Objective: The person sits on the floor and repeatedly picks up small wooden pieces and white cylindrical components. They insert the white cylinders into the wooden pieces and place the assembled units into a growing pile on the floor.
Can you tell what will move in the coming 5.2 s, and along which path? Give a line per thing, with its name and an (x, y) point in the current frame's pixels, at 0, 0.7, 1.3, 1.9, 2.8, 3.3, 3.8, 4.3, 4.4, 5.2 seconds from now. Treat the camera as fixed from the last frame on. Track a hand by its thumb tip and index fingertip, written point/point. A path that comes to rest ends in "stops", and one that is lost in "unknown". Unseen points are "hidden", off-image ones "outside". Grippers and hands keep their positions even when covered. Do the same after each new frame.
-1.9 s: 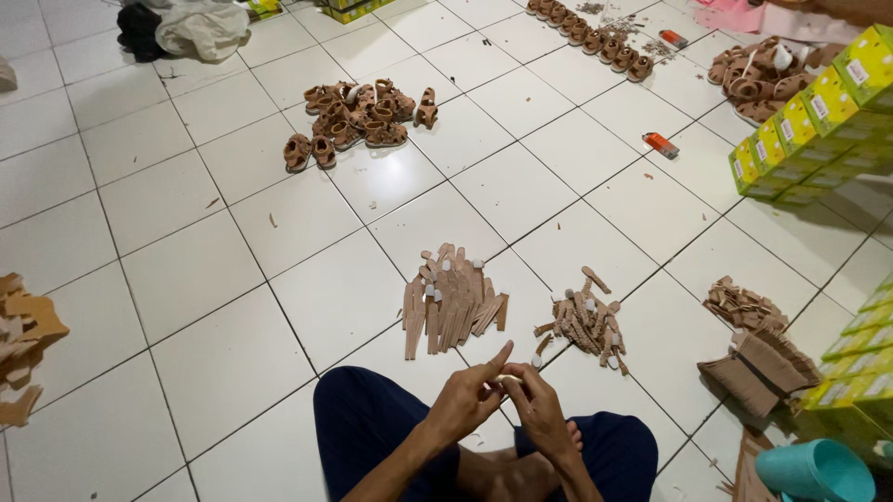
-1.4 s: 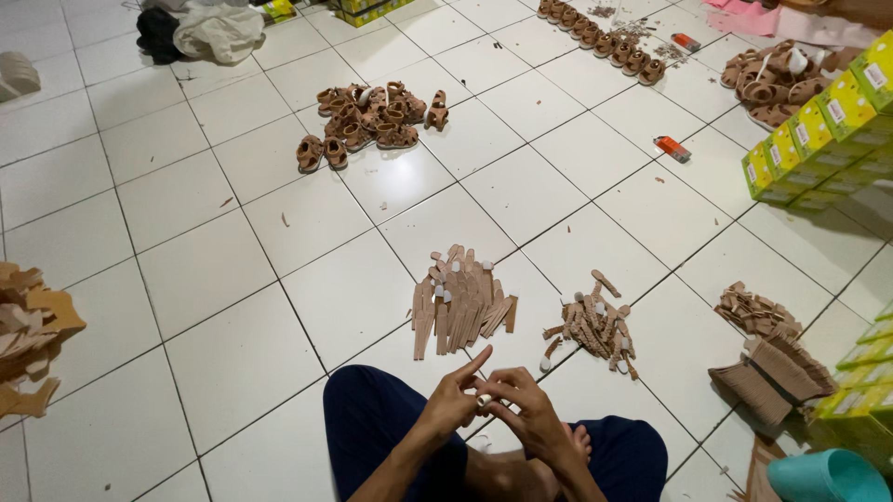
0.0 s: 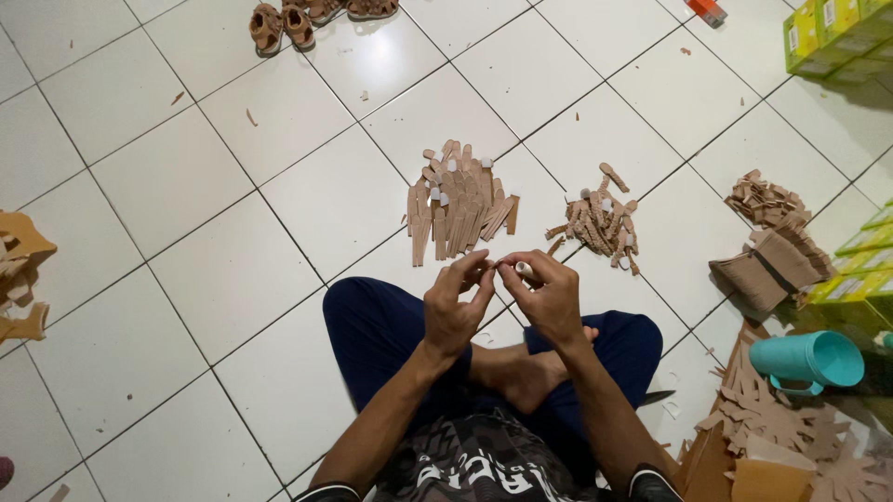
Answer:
small white cylindrical tube: (525, 269) (509, 279) (520, 276) (537, 280) (527, 281) (517, 289) (546, 296) hidden hidden hidden
tan strip with rounded end: (494, 265) (488, 273) (474, 255) (483, 266) (472, 275) (469, 273) hidden hidden hidden hidden
left hand: (492, 274)/(485, 252) (487, 273)/(485, 259) (476, 258)/(475, 245) (487, 267)/(487, 254) (491, 283)/(465, 258) (476, 282)/(473, 255) (462, 294)/(460, 284) (469, 266)/(467, 260) (473, 266)/(470, 260) (445, 215)/(440, 213)
right hand: (504, 267)/(504, 259) (492, 274)/(498, 268) (495, 275)/(496, 266) (519, 269)/(513, 243) (504, 281)/(502, 279) (498, 285)/(497, 284) (531, 279)/(532, 282) (497, 295)/(519, 280) (495, 305)/(532, 271) (470, 308)/(513, 259)

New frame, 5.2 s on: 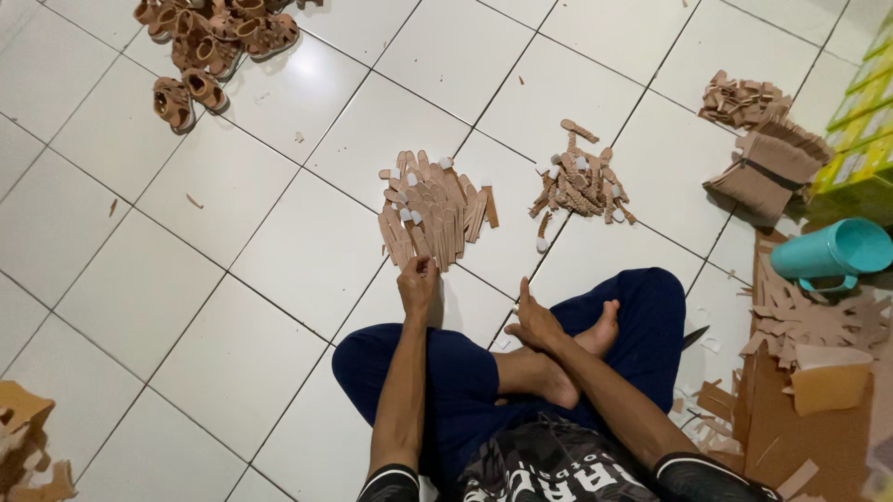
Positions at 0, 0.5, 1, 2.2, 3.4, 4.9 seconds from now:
small white cylindrical tube: hidden hidden (478, 303) (550, 306) (548, 320) (562, 315)
tan strip with rounded end: hidden (390, 245) (427, 266) (537, 324) (526, 326) (542, 325)
left hand: (437, 246)/(430, 244) (409, 250)/(406, 252) (435, 283)/(431, 275) (535, 320)/(522, 311) (528, 320)/(522, 320) (532, 325)/(536, 324)
right hand: (497, 329)/(523, 263) (465, 314)/(492, 260) (454, 293)/(453, 294) (539, 313)/(530, 318) (546, 330)/(539, 312) (544, 325)/(545, 309)

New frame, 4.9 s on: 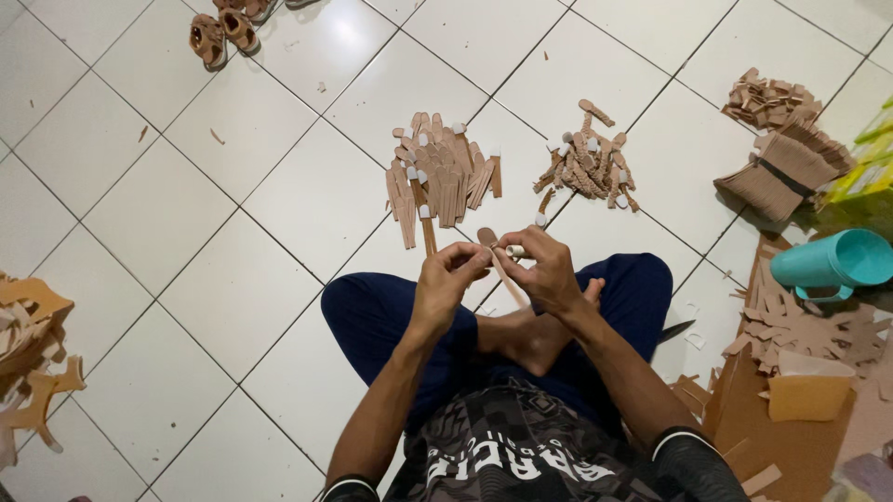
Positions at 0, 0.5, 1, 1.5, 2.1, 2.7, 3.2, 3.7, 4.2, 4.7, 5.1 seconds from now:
small white cylindrical tube: (515, 251) (521, 253) (514, 262) (512, 258) (505, 259) (504, 259) (505, 254) (495, 264) (499, 266) (506, 254) (509, 258)
tan strip with rounded end: (495, 258) (496, 263) (486, 264) (486, 274) (478, 264) (471, 259) (475, 259) (470, 251) (470, 261) (476, 251) (476, 253)
left hand: (484, 255)/(491, 258) (487, 262)/(485, 257) (479, 267)/(477, 264) (475, 277)/(475, 274) (471, 270)/(469, 267) (472, 265)/(473, 256) (468, 263)/(473, 257) (464, 257)/(464, 253) (464, 262)/(464, 266) (469, 261)/(463, 251) (470, 265)/(474, 255)
right hand: (496, 257)/(500, 244) (504, 254)/(500, 249) (494, 265)/(488, 263) (491, 268)/(486, 260) (483, 265)/(481, 264) (480, 258)/(477, 254) (482, 250)/(470, 252) (478, 260)/(475, 247) (479, 265)/(480, 253) (484, 256)/(475, 249) (484, 265)/(479, 255)

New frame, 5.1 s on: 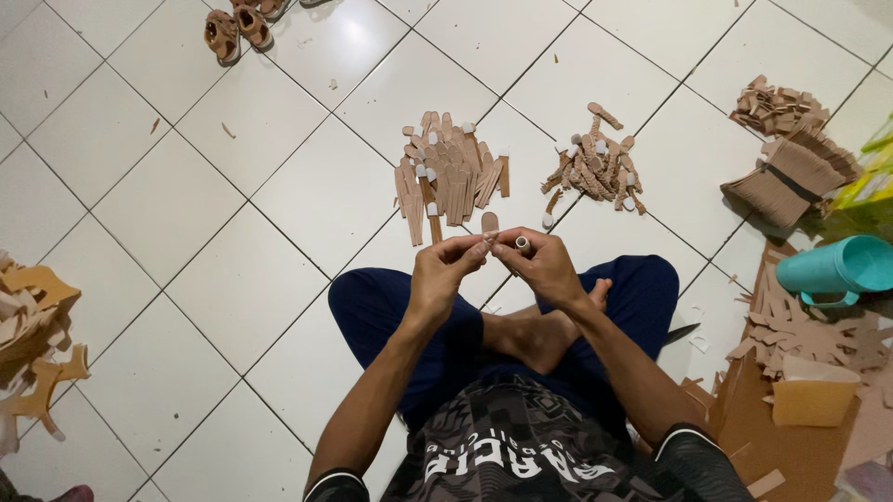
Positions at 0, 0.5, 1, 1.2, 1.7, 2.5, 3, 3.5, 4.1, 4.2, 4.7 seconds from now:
tan strip with rounded end: (490, 237) (488, 237) (487, 238) (484, 232) (483, 231) (488, 239) (492, 232) (475, 219) (487, 217) (490, 222) (472, 235)
left hand: (484, 248)/(488, 239) (485, 248)/(483, 243) (488, 243)/(488, 241) (486, 240)/(487, 237) (479, 240)/(481, 236) (482, 244)/(479, 246) (487, 243)/(490, 242) (468, 228)/(470, 221) (481, 230)/(484, 228) (485, 236)/(489, 231) (470, 241)/(474, 239)
right hand: (497, 249)/(491, 240) (497, 243)/(498, 233) (498, 236)/(492, 238) (502, 233)/(494, 229) (491, 241)/(485, 232) (497, 246)/(496, 240) (499, 237)/(496, 240) (483, 229)/(484, 224) (488, 231)/(493, 226) (496, 233)/(498, 228) (483, 236)/(485, 226)

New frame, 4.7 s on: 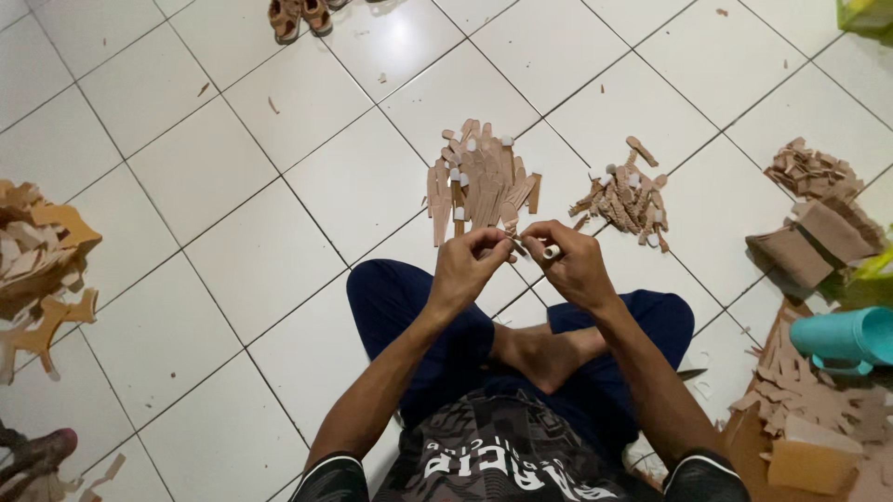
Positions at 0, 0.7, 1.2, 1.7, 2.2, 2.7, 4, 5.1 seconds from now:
small white cylindrical tube: (551, 252) (568, 239) (560, 239) (564, 244) (553, 256) (562, 244) (559, 229) (565, 247)
tan strip with rounded end: (512, 237) (525, 223) (524, 218) stops
left hand: (510, 243)/(512, 241) (527, 238)/(528, 234) (520, 232)/(523, 227) (525, 230)/(524, 224) (530, 235)/(532, 239) (528, 225)/(520, 206) (527, 231)/(526, 232) (530, 231)/(527, 227)
right hand: (524, 240)/(526, 231) (538, 234)/(531, 233) (531, 237)/(523, 228) (534, 230)/(532, 224) (534, 233)/(545, 228) (534, 234)/(530, 225) (538, 227)/(530, 232) (537, 234)/(536, 228)

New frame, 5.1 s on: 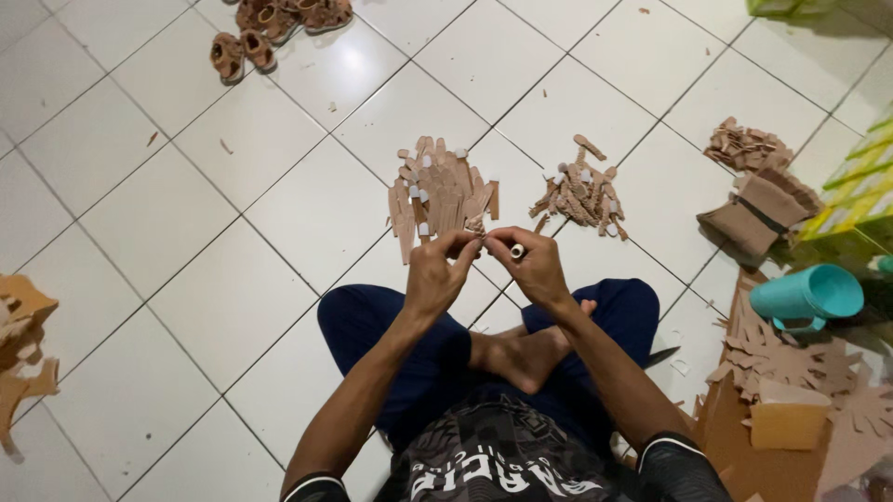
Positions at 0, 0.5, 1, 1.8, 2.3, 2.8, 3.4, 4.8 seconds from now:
small white cylindrical tube: (516, 251) (499, 269) (517, 257) (515, 254) (511, 250) (521, 257) (515, 251) (515, 264)
left hand: (479, 241)/(477, 237) (476, 254)/(481, 258) (475, 253)/(470, 236) (475, 254)/(474, 246) (474, 251)/(476, 248) (475, 253)/(479, 249) (480, 260)/(481, 254) (474, 255)/(465, 252)
right hand: (488, 243)/(487, 237) (481, 256)/(488, 251) (488, 249)/(481, 245) (490, 251)/(490, 239) (485, 248)/(479, 251) (485, 252)/(481, 249) (485, 242)/(482, 232) (486, 261)/(482, 255)

